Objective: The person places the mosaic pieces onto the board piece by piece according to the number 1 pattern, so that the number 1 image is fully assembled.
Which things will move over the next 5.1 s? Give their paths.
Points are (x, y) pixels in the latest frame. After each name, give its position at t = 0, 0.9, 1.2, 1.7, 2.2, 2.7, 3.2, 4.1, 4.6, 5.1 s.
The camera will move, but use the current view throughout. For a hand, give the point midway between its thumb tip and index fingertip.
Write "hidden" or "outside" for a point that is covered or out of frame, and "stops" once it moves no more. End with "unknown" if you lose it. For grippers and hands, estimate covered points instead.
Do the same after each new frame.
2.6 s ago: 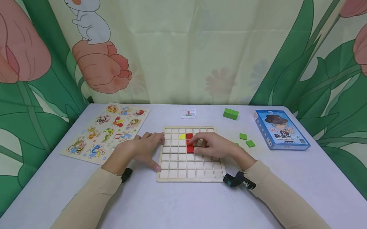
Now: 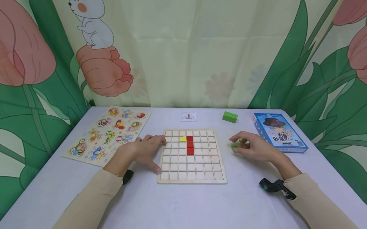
green square mosaic tile: (235, 146) (234, 147) (234, 144) (227, 140) (220, 138) (212, 135) (207, 137) (192, 143) (185, 149) (183, 155)
right hand: (235, 147) (236, 147) (236, 144) (230, 142) (222, 140) (213, 136) (209, 137) (194, 145) (185, 151) (183, 157)

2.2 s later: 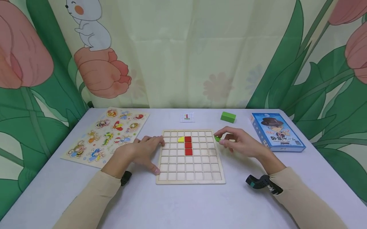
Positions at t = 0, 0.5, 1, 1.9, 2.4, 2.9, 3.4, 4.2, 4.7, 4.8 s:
green square mosaic tile: (217, 139) (209, 135) (205, 137) (190, 144) (183, 150) (181, 155) (181, 158) stops
right hand: (219, 140) (211, 136) (207, 138) (192, 146) (183, 152) (181, 158) (182, 159) (183, 159) (184, 159) (186, 158)

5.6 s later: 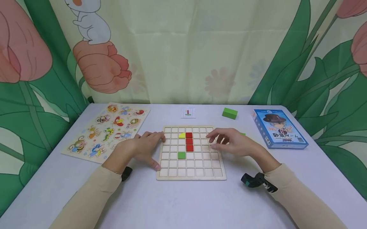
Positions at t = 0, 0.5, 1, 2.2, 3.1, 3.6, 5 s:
green square mosaic tile: (249, 143) (249, 143) (249, 143) (249, 143) (246, 143) (240, 139) (207, 138)
right hand: (211, 144) (224, 141) (234, 141) (249, 142) (248, 143) (242, 141) (210, 140)

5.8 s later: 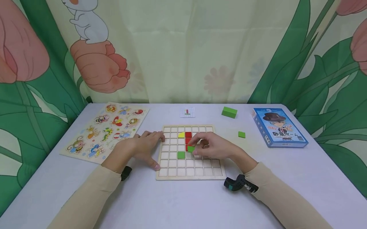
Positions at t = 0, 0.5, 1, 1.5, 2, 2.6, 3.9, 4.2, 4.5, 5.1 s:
right hand: (193, 151) (191, 154) (193, 154) (194, 154) (204, 149) (221, 144) (240, 135) (242, 135) (243, 136) (237, 137)

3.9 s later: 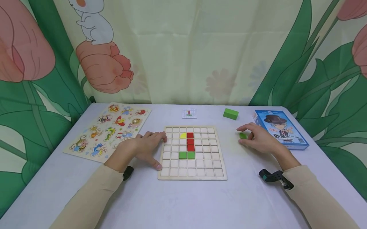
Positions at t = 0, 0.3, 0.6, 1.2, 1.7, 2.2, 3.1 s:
green square mosaic tile: (243, 135) (243, 136) (243, 137) (236, 138) (229, 135) (221, 137) (203, 147)
right hand: (241, 136) (243, 137) (244, 138) (238, 138) (232, 137) (224, 139) (203, 149)

